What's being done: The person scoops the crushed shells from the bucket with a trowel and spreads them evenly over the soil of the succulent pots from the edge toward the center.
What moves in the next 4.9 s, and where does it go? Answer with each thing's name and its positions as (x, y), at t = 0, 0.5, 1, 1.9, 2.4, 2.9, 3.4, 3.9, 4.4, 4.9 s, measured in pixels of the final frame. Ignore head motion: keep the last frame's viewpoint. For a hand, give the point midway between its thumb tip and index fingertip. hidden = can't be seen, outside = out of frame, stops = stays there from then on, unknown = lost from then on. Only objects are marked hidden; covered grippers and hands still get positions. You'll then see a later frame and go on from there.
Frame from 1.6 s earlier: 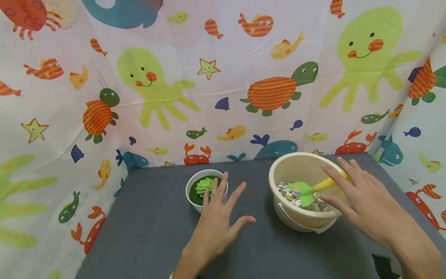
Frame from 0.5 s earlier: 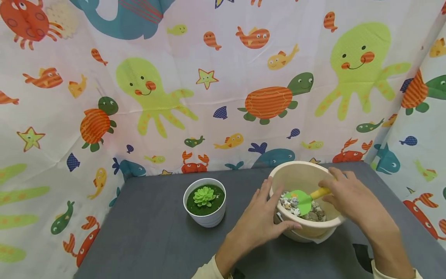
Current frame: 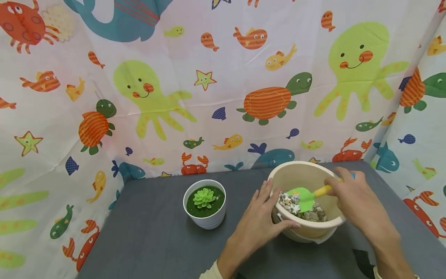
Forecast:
green toy trowel with yellow handle: (315, 195) (328, 190) (332, 188) (324, 182) (305, 179) (287, 178) (276, 179) (268, 180) (256, 182) (235, 187)
left hand: (290, 203) (288, 203) (287, 200) (267, 199) (250, 198) (227, 193) (210, 193) (201, 192) (202, 200) (203, 202)
right hand: (326, 190) (342, 188) (349, 184) (341, 178) (322, 174) (301, 175) (290, 174) (283, 173) (268, 176) (247, 179)

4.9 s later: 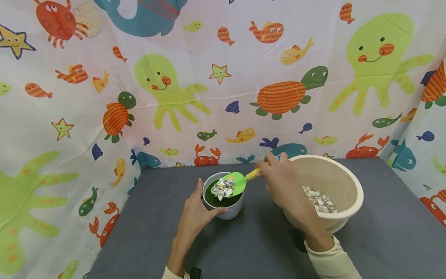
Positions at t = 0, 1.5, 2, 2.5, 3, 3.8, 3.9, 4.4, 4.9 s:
green toy trowel with yellow handle: (247, 178) (228, 182) (228, 182) (228, 180) (237, 178) (344, 165) (346, 171) (327, 185) (327, 187)
left hand: (215, 192) (215, 207) (215, 209) (218, 212) (220, 206) (229, 187) (237, 183) (292, 186) (297, 189)
right hand: (258, 171) (240, 175) (239, 174) (239, 172) (249, 171) (361, 162) (360, 169) (338, 180) (338, 180)

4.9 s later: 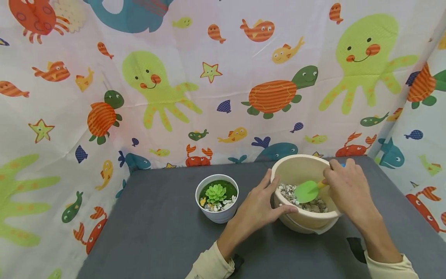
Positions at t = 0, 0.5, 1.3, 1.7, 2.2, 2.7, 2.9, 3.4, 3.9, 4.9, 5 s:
green toy trowel with yellow handle: (318, 186) (313, 187) (323, 182) (332, 180) (330, 177) (323, 174) (320, 173) (306, 174) (294, 175) (271, 176) (269, 177)
right hand: (329, 179) (322, 180) (338, 177) (348, 176) (348, 173) (338, 171) (335, 170) (322, 170) (309, 171) (283, 170) (281, 171)

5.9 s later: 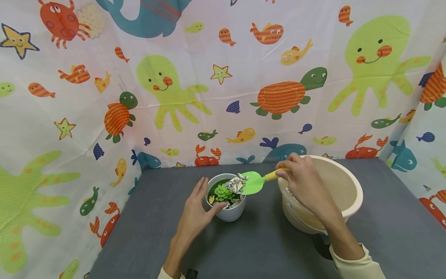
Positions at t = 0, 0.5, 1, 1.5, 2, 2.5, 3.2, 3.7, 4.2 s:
green toy trowel with yellow handle: (265, 178) (258, 180) (250, 183) (246, 186) (239, 188) (234, 188) stops
left hand: (219, 190) (216, 191) (216, 192) (215, 193) (216, 193) (215, 196) (213, 196) (219, 195) (222, 200)
right hand: (277, 172) (270, 173) (262, 175) (254, 178) (246, 180) stops

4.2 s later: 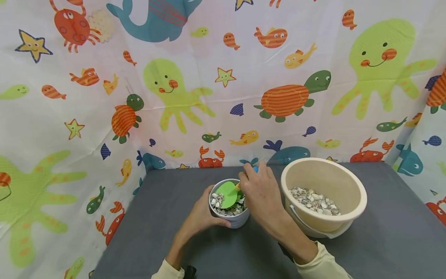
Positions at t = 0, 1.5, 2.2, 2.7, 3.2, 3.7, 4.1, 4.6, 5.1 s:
green toy trowel with yellow handle: (236, 188) (238, 185) (269, 170) (345, 166) (340, 186) (331, 190) (325, 189) (328, 188) (336, 184)
left hand: (225, 201) (227, 211) (226, 204) (229, 210) (250, 190) (305, 201) stops
right hand: (247, 180) (247, 175) (283, 162) (363, 159) (346, 183) (338, 187) (337, 185) (341, 184) (353, 181)

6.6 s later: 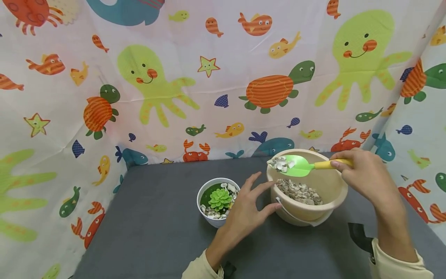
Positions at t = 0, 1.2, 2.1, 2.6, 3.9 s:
green toy trowel with yellow handle: (314, 166) (296, 167) (283, 168) (277, 169) (267, 174)
left hand: (279, 193) (244, 186) (231, 181) (224, 183) (215, 191)
right hand: (331, 162) (312, 163) (298, 164) (292, 164) (279, 167)

